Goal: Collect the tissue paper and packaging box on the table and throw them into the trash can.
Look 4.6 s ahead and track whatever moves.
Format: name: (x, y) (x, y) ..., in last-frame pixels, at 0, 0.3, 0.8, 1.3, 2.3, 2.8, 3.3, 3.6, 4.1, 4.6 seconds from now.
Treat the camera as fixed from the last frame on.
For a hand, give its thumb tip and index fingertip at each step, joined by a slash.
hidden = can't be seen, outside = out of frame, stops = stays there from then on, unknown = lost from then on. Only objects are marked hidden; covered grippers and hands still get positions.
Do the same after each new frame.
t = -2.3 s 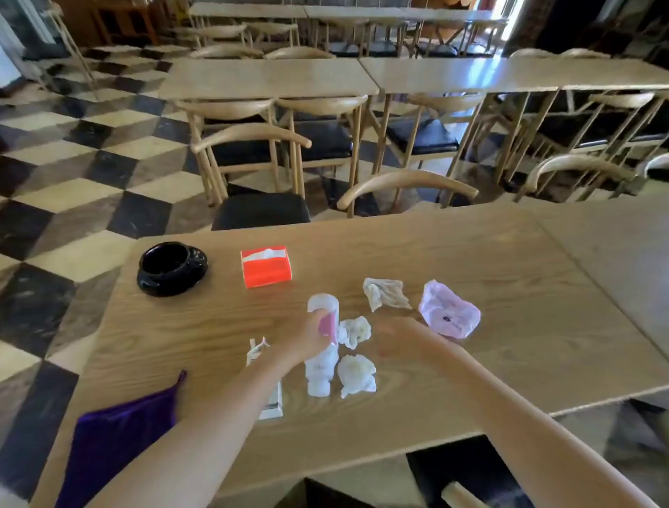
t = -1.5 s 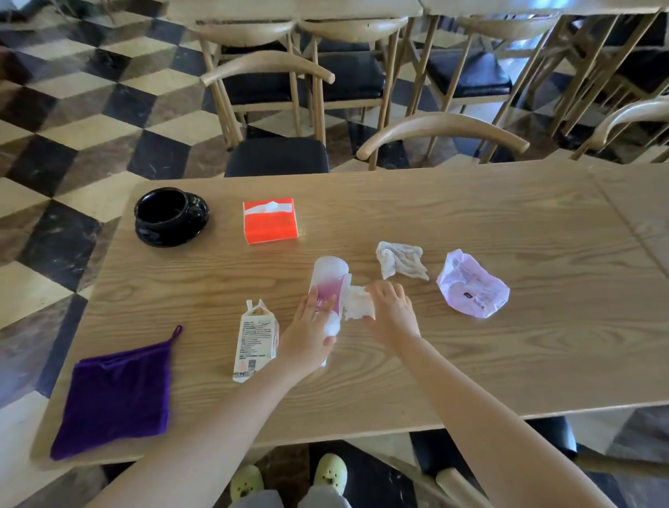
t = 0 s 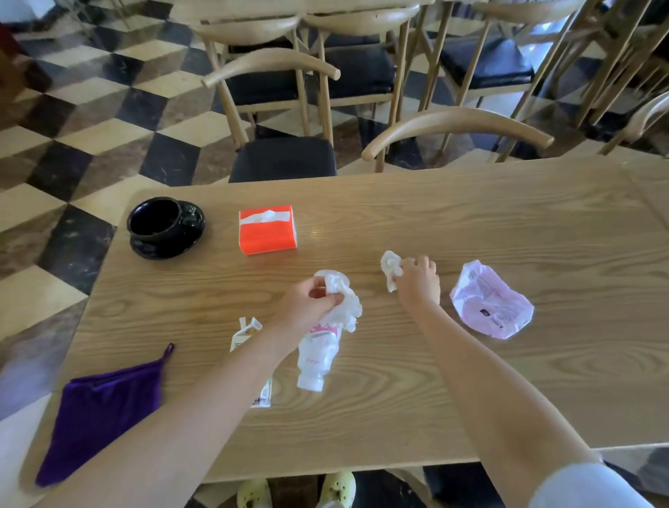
crumpled white tissue: (339, 293) (355, 293) (414, 301) (408, 309) hidden hidden hidden hidden hidden hidden
crumpled white tissue: (346, 311) (362, 309) hidden hidden hidden hidden hidden hidden hidden hidden
crumpled white tissue: (393, 268) (390, 263) (426, 308) hidden hidden hidden hidden hidden hidden hidden
lilac plastic wrapper: (491, 302) (491, 302) (491, 302) (479, 296) (339, 267) (212, 297) (156, 323) (133, 352) (48, 301) outside
small white drink carton: (251, 361) (251, 361) (251, 361) (251, 361) (251, 361) (251, 361) (251, 361) (250, 373) (152, 286) outside
left hand: (343, 295)/(340, 285) (357, 291)/(358, 282) (425, 298)/(427, 293) (404, 303)/(407, 296) (328, 282)/(343, 273) (201, 275)/(209, 218) (137, 318)/(135, 327) (115, 360)/(83, 375) (44, 315)/(18, 318) outside
right hand: (402, 279)/(408, 267) (402, 269)/(400, 262) (432, 303)/(426, 293) (480, 322)/(480, 298) (340, 292)/(346, 251) (233, 278)/(214, 253) (159, 303)/(147, 278) (211, 361)/(259, 312) (125, 283)/(158, 231) outside

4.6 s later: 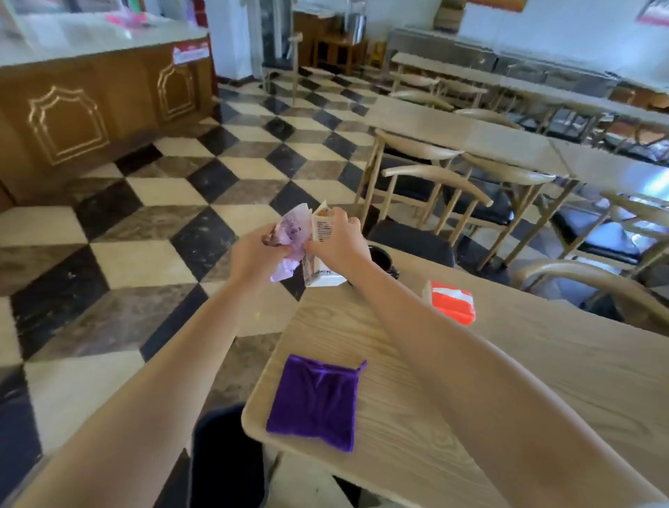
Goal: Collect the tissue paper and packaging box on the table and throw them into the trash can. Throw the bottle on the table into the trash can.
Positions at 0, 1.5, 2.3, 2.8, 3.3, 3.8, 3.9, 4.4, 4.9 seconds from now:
lilac plastic wrapper: (292, 240) (221, 479) (215, 482) (211, 498) (211, 498) hidden hidden hidden hidden
small white drink carton: (323, 251) (244, 461) (239, 469) stops
left hand: (295, 248)/(293, 245) (217, 495)/(211, 489) (227, 483)/(224, 484) (155, 488)/(155, 483) (124, 347)/(120, 338) (260, 236)/(256, 230) (302, 226)/(298, 219) (492, 304)/(490, 278) (521, 399)/(497, 355)
right hand: (305, 244)/(330, 214) (230, 473)/(238, 440) (233, 476)/(233, 456) (180, 467)/(190, 432) (149, 328)/(163, 300) (296, 234)/(287, 197) (339, 230)/(330, 193) (531, 340)/(536, 295) (547, 432)/(551, 379)

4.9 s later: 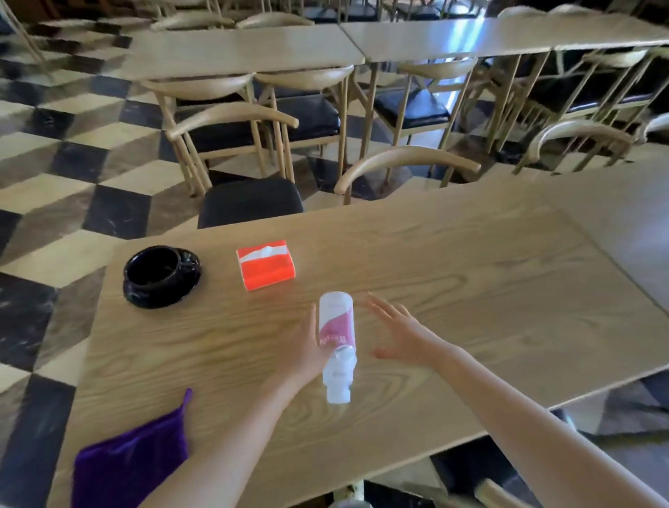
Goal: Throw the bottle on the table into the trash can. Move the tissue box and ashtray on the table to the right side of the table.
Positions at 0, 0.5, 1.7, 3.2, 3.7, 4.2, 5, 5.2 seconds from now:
white bottle with pink label: (338, 346) (339, 338) outside outside outside outside hidden hidden
left hand: (339, 339)/(312, 303) (352, 344)/(327, 325) outside unknown
right hand: (372, 354)/(362, 299) (349, 359)/(349, 311) outside outside outside outside outside outside

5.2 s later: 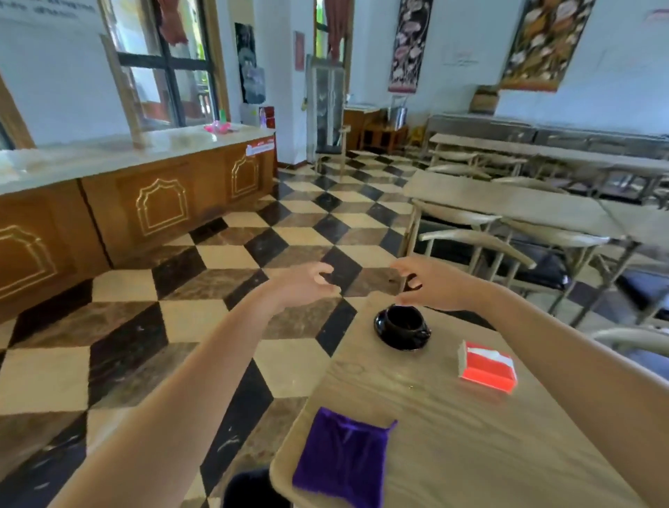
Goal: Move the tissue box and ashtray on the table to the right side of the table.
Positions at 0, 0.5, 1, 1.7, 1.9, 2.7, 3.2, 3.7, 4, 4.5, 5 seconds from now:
orange-red tissue box: (487, 367) (487, 367) (491, 362) (490, 366) (511, 366) outside outside stops
left hand: (339, 285)/(335, 267) (452, 346)/(437, 330) (486, 369)/(467, 343) (482, 367)/(481, 352) (503, 364)/(499, 350) outside outside (647, 432)/(623, 405) (555, 366)/(544, 352) (413, 319)/(408, 310) (379, 331)/(367, 307)
right hand: (391, 300)/(387, 264) (502, 369)/(497, 342) (508, 384)/(516, 363) (501, 378)/(511, 369) (523, 377)/(529, 368) outside outside outside (581, 368)/(582, 344) (445, 318)/(448, 303) (415, 343)/(421, 318)

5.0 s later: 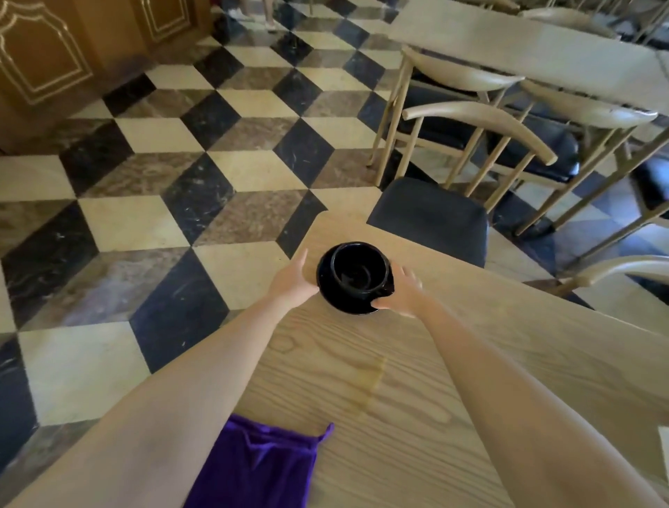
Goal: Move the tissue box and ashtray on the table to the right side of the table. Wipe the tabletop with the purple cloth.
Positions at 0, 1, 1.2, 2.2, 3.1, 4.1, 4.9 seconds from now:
black cup-and-saucer ashtray: (354, 277) (391, 294) (439, 306) outside outside outside outside
purple cloth: (256, 466) (256, 466) (256, 466) (256, 466) (256, 466) (256, 466) (303, 470)
left hand: (321, 286)/(306, 246) (363, 304)/(365, 265) (413, 316)/(414, 272) outside outside (336, 434)/(341, 404) (287, 458)/(296, 427)
right hand: (371, 303)/(386, 261) (415, 317)/(419, 279) (469, 335)/(477, 296) outside outside (417, 463)/(417, 422) (327, 480)/(343, 463)

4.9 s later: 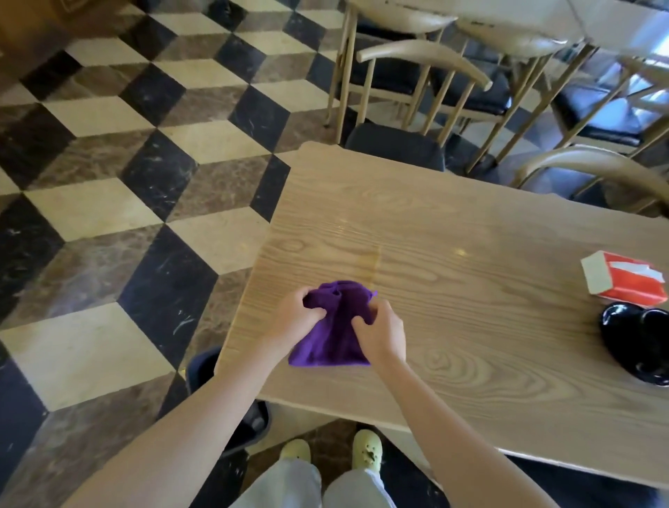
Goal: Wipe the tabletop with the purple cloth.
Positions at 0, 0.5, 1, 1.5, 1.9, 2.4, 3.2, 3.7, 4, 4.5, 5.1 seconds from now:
purple cloth: (334, 325) (370, 276) (372, 276) (373, 234) (374, 260) (373, 279) (336, 161) (351, 163) (450, 189) (494, 212) (356, 199)
left hand: (322, 312)/(323, 293) (332, 231)/(329, 214) (325, 223)/(314, 201) (326, 223)/(314, 202) (326, 223)/(315, 203) (325, 223)/(314, 203) (322, 223)/(313, 206) (322, 223)/(313, 206) (324, 221)/(311, 205) (324, 220)/(312, 204) (313, 236)/(306, 210)
right hand: (357, 317)/(365, 308) (351, 282)/(364, 244) (350, 278)/(350, 251) (361, 208)/(356, 193) (349, 260)/(346, 233) (361, 292)/(349, 263) (320, 157)/(320, 144) (339, 157)/(340, 147) (436, 179)/(441, 170) (481, 196)/(492, 193) (339, 187)/(348, 182)

